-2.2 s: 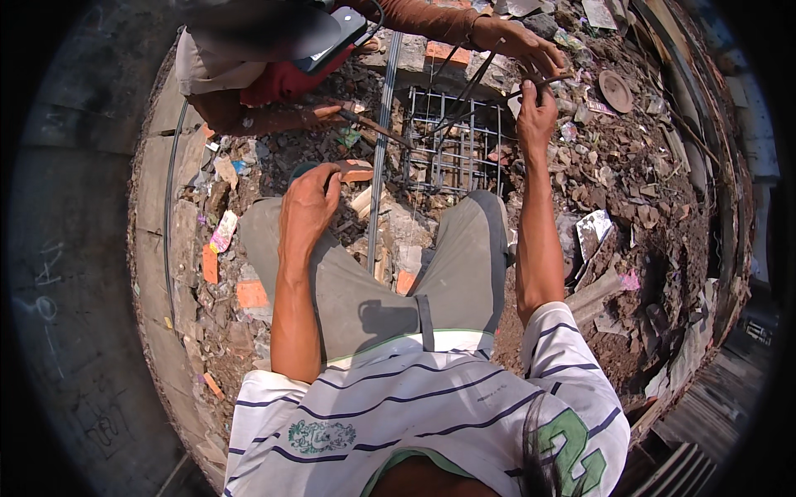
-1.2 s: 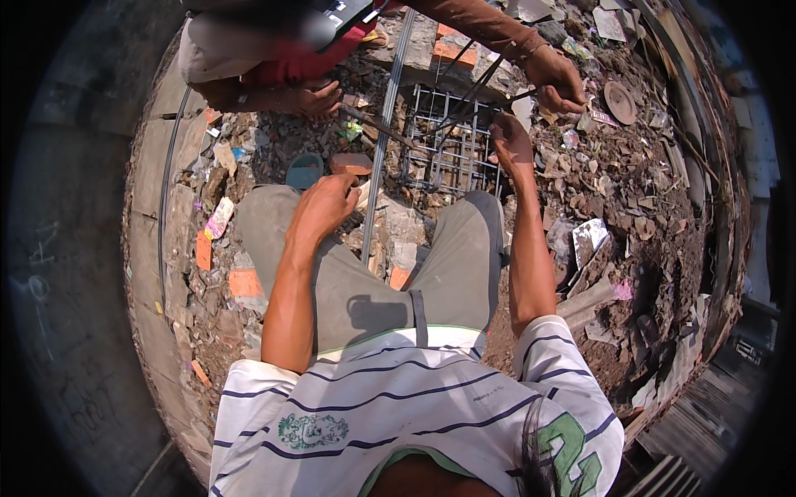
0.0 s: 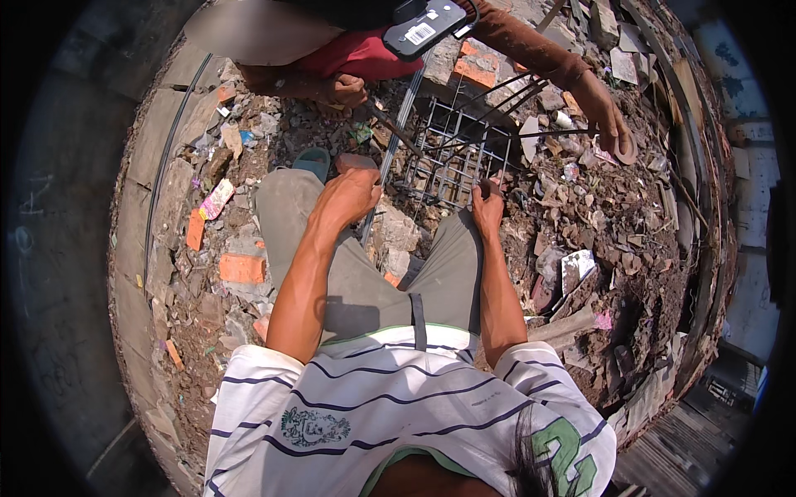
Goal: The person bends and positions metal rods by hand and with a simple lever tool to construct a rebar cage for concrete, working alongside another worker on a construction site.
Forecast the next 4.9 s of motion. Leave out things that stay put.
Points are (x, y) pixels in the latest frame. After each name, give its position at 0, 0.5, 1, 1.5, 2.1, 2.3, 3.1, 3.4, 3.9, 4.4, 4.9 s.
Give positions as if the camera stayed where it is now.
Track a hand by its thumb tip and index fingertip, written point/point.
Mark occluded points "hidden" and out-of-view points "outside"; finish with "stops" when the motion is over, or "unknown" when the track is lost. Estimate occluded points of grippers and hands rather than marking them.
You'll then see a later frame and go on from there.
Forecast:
rusty steel rebar rod: (529, 135) (529, 135) (529, 135) (496, 122) (499, 124) (500, 124) (497, 124) (498, 124) (497, 122) (497, 123) (504, 126)
right hand: (476, 187)/(483, 182) (522, 159)/(528, 154) (525, 177)/(523, 175) (493, 128)/(497, 124) (487, 126)/(486, 119) (486, 128)/(484, 122) (484, 127)/(485, 121) (486, 126)/(489, 118) (488, 132)/(488, 125) (491, 130)/(493, 133) (496, 131)/(498, 130)

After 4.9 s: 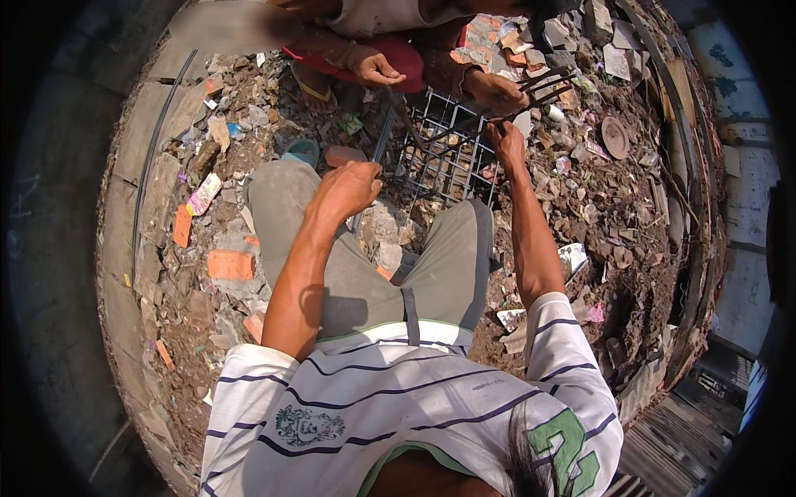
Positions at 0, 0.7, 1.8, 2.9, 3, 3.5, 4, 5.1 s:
rusty steel rebar rod: (500, 119) (497, 116) (514, 120) (514, 120) (514, 125) (530, 155) (538, 164) (553, 170)
left hand: (377, 182)/(373, 172) (372, 184)/(369, 176) (376, 191)/(371, 183) (374, 185)/(370, 177) (374, 187)/(371, 177) (416, 155)/(413, 143) (443, 208)/(435, 194) (527, 259)/(542, 229)
right hand: (490, 124)/(493, 123) (481, 125)/(490, 129) (489, 159)/(488, 147) (489, 143)/(490, 136) (487, 141)/(490, 131) (510, 146)/(504, 147) (528, 155)/(523, 153) (556, 160)/(539, 157)

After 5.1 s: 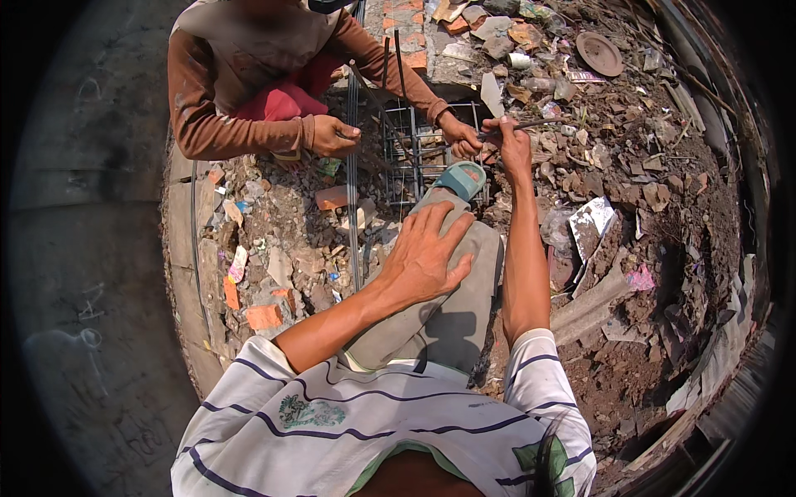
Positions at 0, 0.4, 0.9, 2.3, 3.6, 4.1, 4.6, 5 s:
rusty steel rebar rod: (498, 130) (494, 127) (481, 124) (322, 161) (355, 121) (344, 136) (336, 123) (357, 100)
left hand: (464, 258)/(469, 217) (468, 251)/(471, 210) (475, 252)/(479, 211) (345, 175)/(339, 167) (361, 107)/(360, 110) (360, 127)/(360, 126) (358, 122)/(353, 111) (365, 97)/(364, 80)
right hand: (505, 117)/(489, 122) (504, 112)/(492, 116) (487, 112)/(482, 119) (315, 164)/(322, 157) (381, 112)/(388, 108) (398, 123)/(406, 115) (425, 110)/(430, 105) (483, 152)/(484, 152)

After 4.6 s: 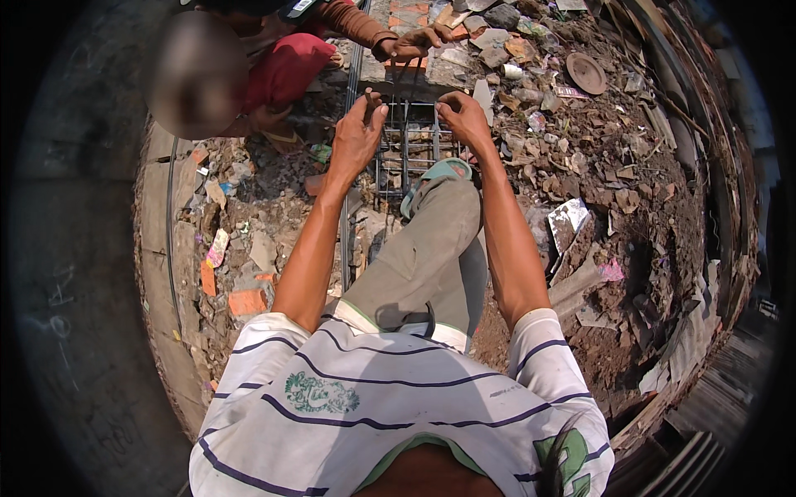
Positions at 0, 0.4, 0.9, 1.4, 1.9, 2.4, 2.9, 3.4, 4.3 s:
rusty steel rebar rod: (372, 106) (387, 87) (387, 95) (375, 108) (373, 107) (372, 104) (374, 104) (384, 100) (404, 100)
dark steel rebar rod: (412, 87) (412, 87) (412, 87) (417, 80) (417, 69) (415, 72) (415, 66) (426, 66) (443, 63)
left hand: (387, 108)/(379, 98) (391, 87)/(389, 72) (399, 89)/(400, 89) (395, 89)/(399, 88) (396, 88)/(399, 88) (396, 88)/(402, 85) (398, 88)/(402, 88) (410, 85)/(414, 87) (435, 92)/(437, 89)
right hand: (438, 107)/(440, 103) (482, 149)/(481, 150) (481, 107)/(484, 103) (422, 85)/(422, 75) (422, 67)/(426, 65) (419, 67)/(421, 64) (415, 68)/(415, 65) (423, 66)/(425, 61) (441, 70)/(446, 67)

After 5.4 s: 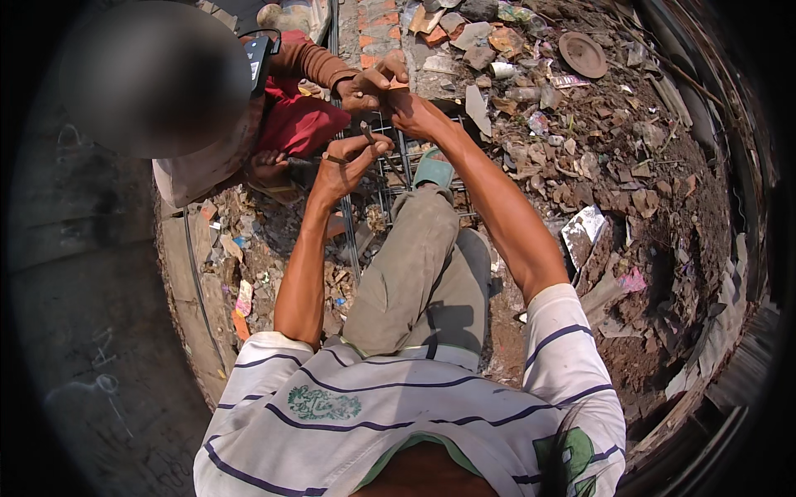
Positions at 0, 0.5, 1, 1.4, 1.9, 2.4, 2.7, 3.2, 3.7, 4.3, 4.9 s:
left hand: (384, 146)/(387, 145) (378, 145)/(381, 143) (378, 144)/(381, 145) (374, 149)/(371, 139) (338, 179)/(340, 169) (329, 138)/(328, 125) (306, 137)/(334, 135) (358, 135)/(359, 136) (362, 130)/(374, 129) (371, 121)/(384, 128) (371, 124)/(388, 144)
right hand: (385, 109)/(382, 97) (386, 112)/(386, 103) (382, 106)/(390, 102) (400, 111)/(400, 109) (350, 179)/(352, 155) (347, 184)/(355, 178) (344, 179)/(354, 172) (351, 180)/(353, 147) (447, 179)/(451, 176) (458, 180)/(459, 176) (453, 174)/(456, 165)

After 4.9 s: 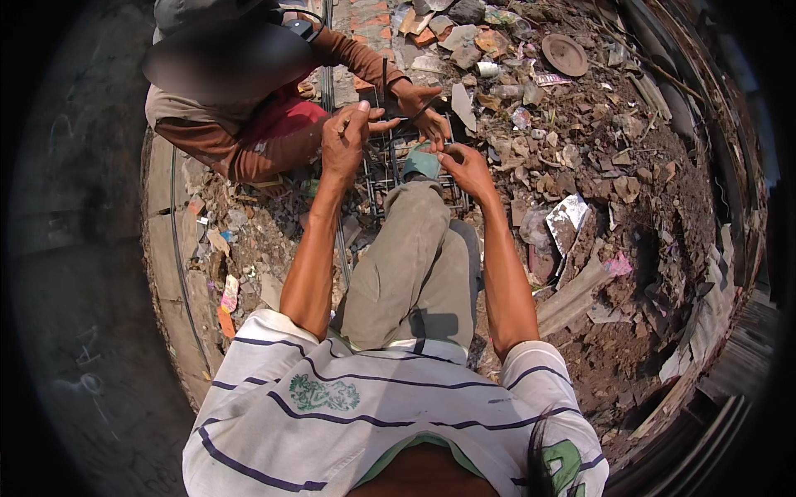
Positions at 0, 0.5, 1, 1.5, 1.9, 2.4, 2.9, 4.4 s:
rusty steel rebar rod: (348, 133) (339, 133) (339, 136) (341, 136) (347, 131) (341, 133) (335, 134) (346, 178)
left hand: (367, 102)/(381, 122) (357, 105)/(362, 118) (356, 111)/(367, 127) (356, 109)/(369, 123) (366, 103)/(376, 116) (358, 101)/(357, 127) (360, 121)/(362, 103) (353, 184)/(338, 174)
right hand: (441, 158)/(444, 151) (433, 155)/(437, 150) (429, 136)/(433, 138) (433, 137)/(436, 137) (432, 152)/(436, 149) (454, 186)/(459, 185) (454, 217)/(457, 217) (466, 225)/(468, 224)

